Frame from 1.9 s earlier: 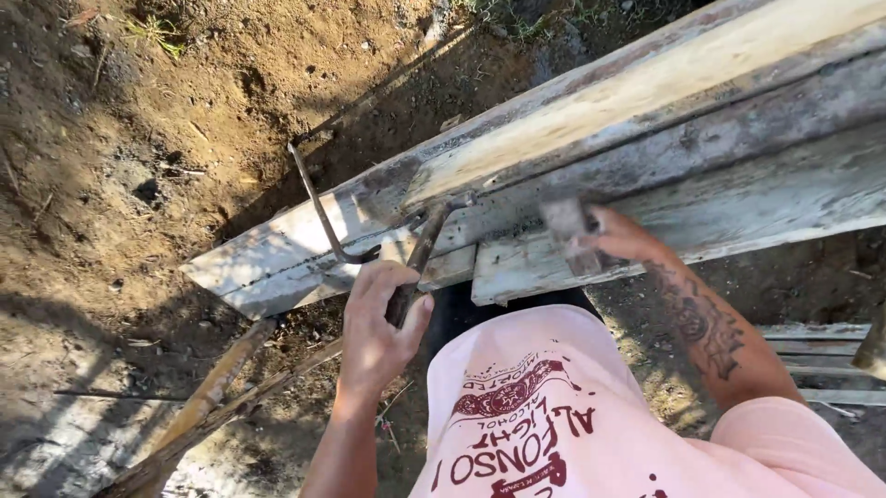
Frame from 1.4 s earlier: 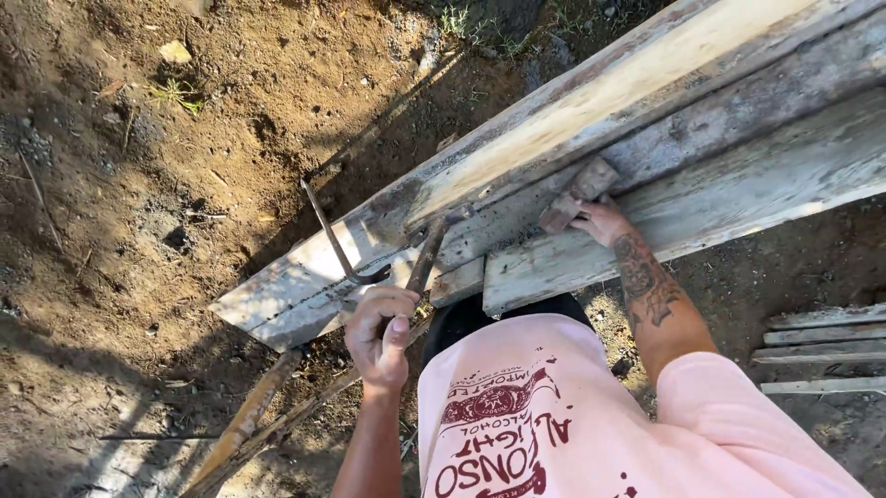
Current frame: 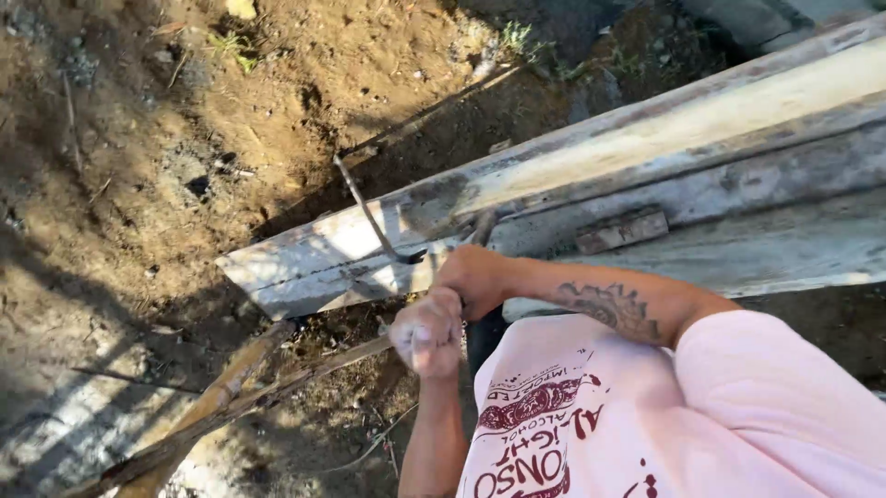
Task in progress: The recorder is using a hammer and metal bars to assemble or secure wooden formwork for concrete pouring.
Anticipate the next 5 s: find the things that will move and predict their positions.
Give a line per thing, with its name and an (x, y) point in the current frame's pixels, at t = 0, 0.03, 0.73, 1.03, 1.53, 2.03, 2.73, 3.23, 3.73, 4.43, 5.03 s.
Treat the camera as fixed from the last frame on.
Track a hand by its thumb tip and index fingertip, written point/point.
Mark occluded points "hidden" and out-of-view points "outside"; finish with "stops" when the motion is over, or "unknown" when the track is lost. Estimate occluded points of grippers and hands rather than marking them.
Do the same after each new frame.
claw hammer with metal pipe handle: (468, 252) (467, 252) (447, 248) (458, 246) (440, 256) (422, 270) (418, 247) (420, 246) (421, 249) (425, 262) (427, 266)
short wooden block: (622, 231) (622, 231) (622, 231) (622, 231) (622, 231) (592, 232) (476, 191) (475, 199) (477, 194) (496, 192) (495, 189)
left hand: (412, 327)/(431, 339) (412, 325)/(428, 337) (323, 345)/(350, 333) (440, 319)/(441, 334) (410, 300)/(408, 284) (348, 288)/(365, 291) (336, 262)/(345, 264) (344, 254)/(353, 253) (325, 272)/(334, 278) (328, 304)/(343, 301) (329, 317)/(343, 315)
right hand: (451, 318)/(440, 305) (450, 318)/(437, 306) (395, 315)/(397, 296) (456, 319)/(457, 301) (613, 240)/(628, 238) (591, 234)/(643, 205) (459, 188)/(470, 138) (448, 185)/(457, 148) (454, 173)/(464, 146) (466, 158)/(473, 141) (473, 159)/(476, 139)

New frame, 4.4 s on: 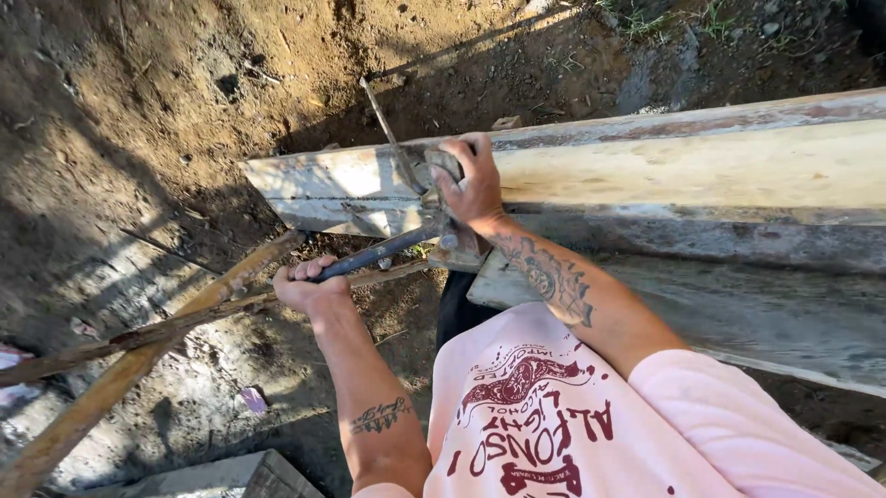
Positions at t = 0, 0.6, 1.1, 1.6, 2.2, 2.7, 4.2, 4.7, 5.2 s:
claw hammer with metal pipe handle: (385, 250) (391, 252) (384, 255) (383, 244) (382, 249) (386, 247) (392, 260) (405, 273) (402, 251)
short wooden block: (454, 208) (453, 205) (451, 211) (462, 207) (455, 192) (460, 186) (462, 206) (471, 216) (460, 210)
left hand: (283, 274)/(292, 278) (285, 284)/(295, 286) (281, 284)/(299, 288) (278, 286)/(305, 279) (272, 297)/(302, 282) (283, 294)/(308, 284) (287, 313)/(310, 307) (308, 313)/(325, 317) (305, 279)/(316, 283)
right hand: (430, 166)/(444, 146) (438, 167)/(447, 146) (466, 229)/(485, 157) (473, 260)/(482, 173) (459, 255)/(483, 168) (453, 250)/(485, 163) (477, 222)/(490, 152) (435, 178)/(459, 158) (424, 171)/(444, 148)

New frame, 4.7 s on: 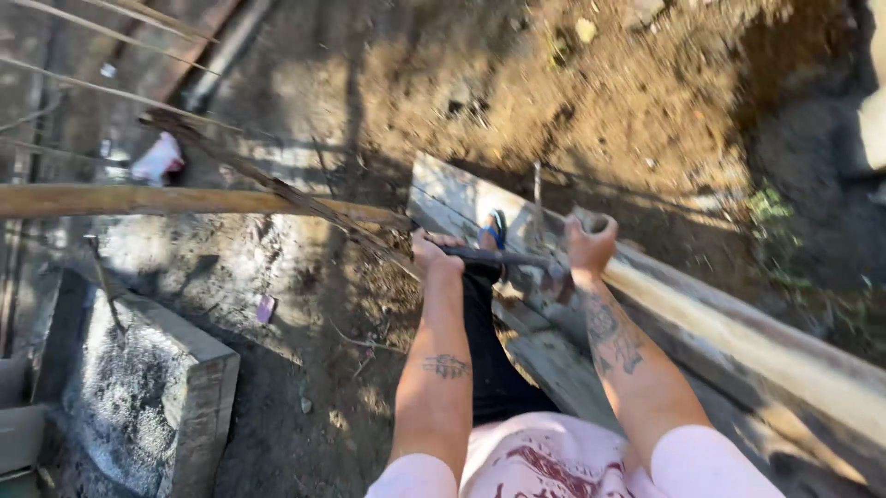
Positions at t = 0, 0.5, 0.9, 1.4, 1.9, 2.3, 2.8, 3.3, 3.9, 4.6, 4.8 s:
claw hammer with metal pipe handle: (498, 259) (504, 249) (498, 247) (495, 244) (496, 252) (444, 284) (411, 334) (398, 350) (314, 393) (334, 460) (331, 398)
short wooden block: (576, 256) (576, 247) (566, 240) (572, 241) (569, 243) (558, 252) (646, 380) hidden hidden hidden (663, 403)
small nail: hidden hidden hidden hidden hidden hidden (467, 286) (419, 308) (369, 331) (406, 341) hidden
left hand: (419, 230)/(428, 240) (428, 215)/(434, 222) (440, 218)/(442, 223) (429, 207)/(434, 213) (412, 229)/(421, 238) (344, 272)/(358, 291) (303, 332)/(328, 350) (281, 354)/(310, 372) (313, 419)/(319, 426) (300, 444)/(308, 460) (293, 425)/(306, 438)
right hand: (571, 216)/(596, 217) (568, 206)/(591, 204) (562, 204)/(587, 199) (565, 206)/(592, 204) (564, 206)/(590, 207) (552, 223)/(572, 214) (618, 394)/(627, 354) (553, 304)/(539, 302) (365, 301)/(368, 298) (403, 357)/(408, 327) (448, 363)/(454, 334)

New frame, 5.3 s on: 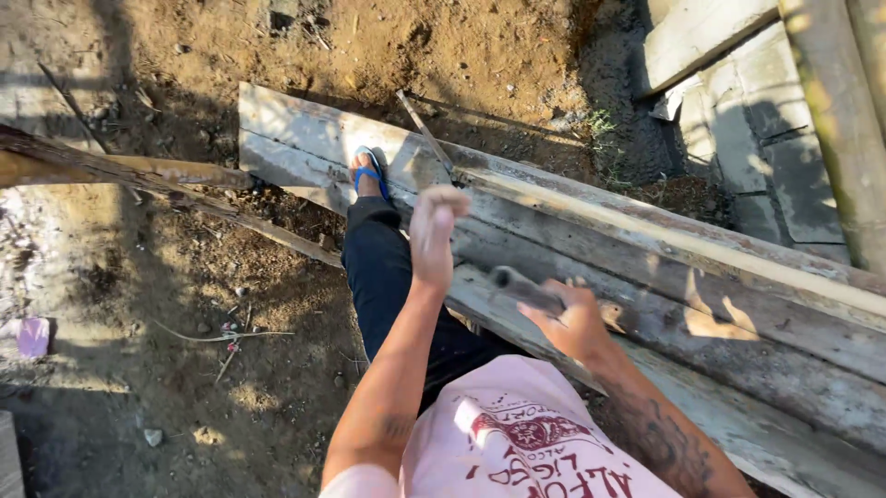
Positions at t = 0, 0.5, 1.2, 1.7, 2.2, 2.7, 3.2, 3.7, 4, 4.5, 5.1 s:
claw hammer with metal pipe handle: (537, 295) (649, 323) (572, 273) (554, 273) (552, 294) (504, 303) (521, 290) (501, 236) (564, 263) (556, 271) (564, 261)
short wooden block: (598, 313) (598, 313) (598, 313) (598, 313) (598, 313) (598, 313) (598, 313) (573, 302) (594, 313) (689, 359) (699, 358)
metal crowbar: (428, 136) (419, 123) (205, 175) outside (109, 210) (226, 230) stops
left hand: (444, 208)/(459, 201) (449, 153)/(449, 165) (50, 248)/(84, 269) outside (134, 227)/(88, 243) (498, 296)/(500, 269) (503, 313)/(485, 294) (508, 278)/(494, 281) (578, 307)/(574, 270) (546, 263)/(562, 297) (561, 258)/(565, 293)
right hand: (524, 311)/(533, 302) (619, 319)/(625, 322) (555, 288)/(565, 287) (544, 287)/(554, 268) (543, 307)/(553, 291) (499, 320)/(504, 305) (608, 302)/(610, 300) (588, 316)/(596, 298) (597, 347)/(612, 333) (681, 388)/(723, 385) (688, 385)/(727, 384)

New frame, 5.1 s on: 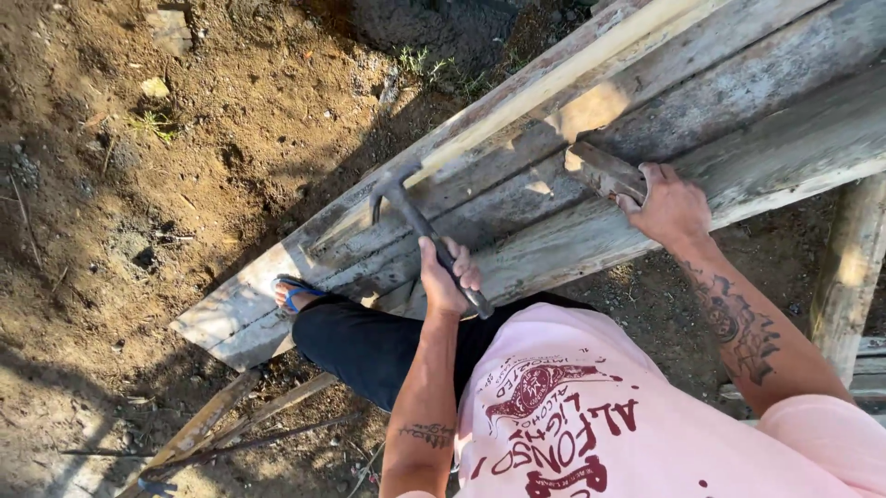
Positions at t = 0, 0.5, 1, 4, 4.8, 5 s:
claw hammer with metal pipe handle: (426, 235) (388, 272) (453, 225) (419, 159) (560, 129) (553, 114)
short wooden block: (608, 173) (613, 173) (615, 173) (495, 145) (504, 231) (475, 224)
left hand: (422, 236)/(453, 253) (432, 273)/(438, 265) (468, 248)/(449, 243) (418, 283)/(383, 257) (598, 74)/(542, 129) (644, 0)/(579, 52)

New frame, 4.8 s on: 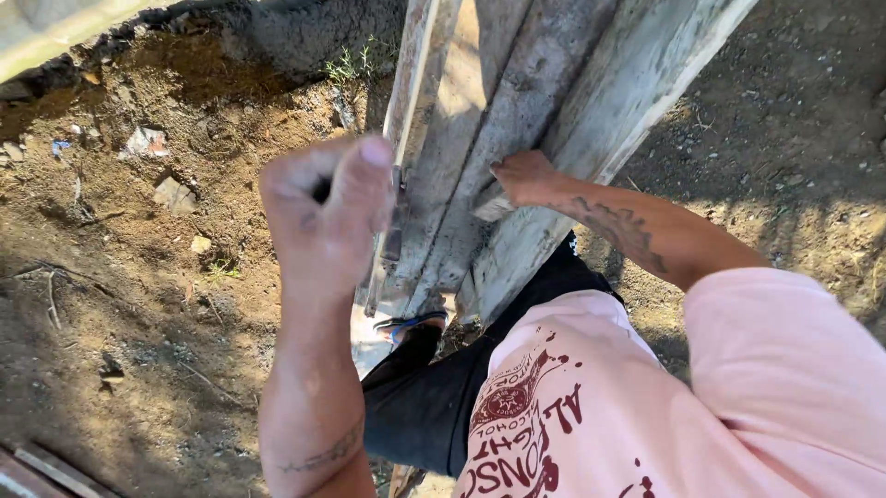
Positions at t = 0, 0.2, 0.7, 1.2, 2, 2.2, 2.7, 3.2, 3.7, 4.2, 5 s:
claw hammer with metal pipe handle: (388, 208) (381, 184) (384, 155) (405, 170) (441, 197) (431, 198) (426, 260) (410, 137) (436, 197) (435, 301) (416, 485)
short wooden block: (498, 198) (460, 224) (422, 230) (445, 235) (424, 224) (426, 231) (438, 245) (439, 227) (446, 228) (456, 225) (498, 219)
left hand: (369, 145)/(380, 208) (360, 16)/(356, 105) outside/(379, 13) (453, 141)/(427, 191) outside/(493, 64) (496, 11)/(475, 67) (474, 192)/(452, 224) outside outside/(469, 66) (477, 286)/(462, 298) outside
right hand: (515, 186)/(500, 169) (502, 222)/(499, 197) (454, 229)/(455, 203) (459, 232)/(462, 212) (451, 223)/(457, 204) (453, 224)/(459, 205) (450, 215)/(458, 191) (460, 218)/(462, 200) (460, 210)/(461, 199) (459, 208)/(459, 193) (495, 191)/(487, 181)

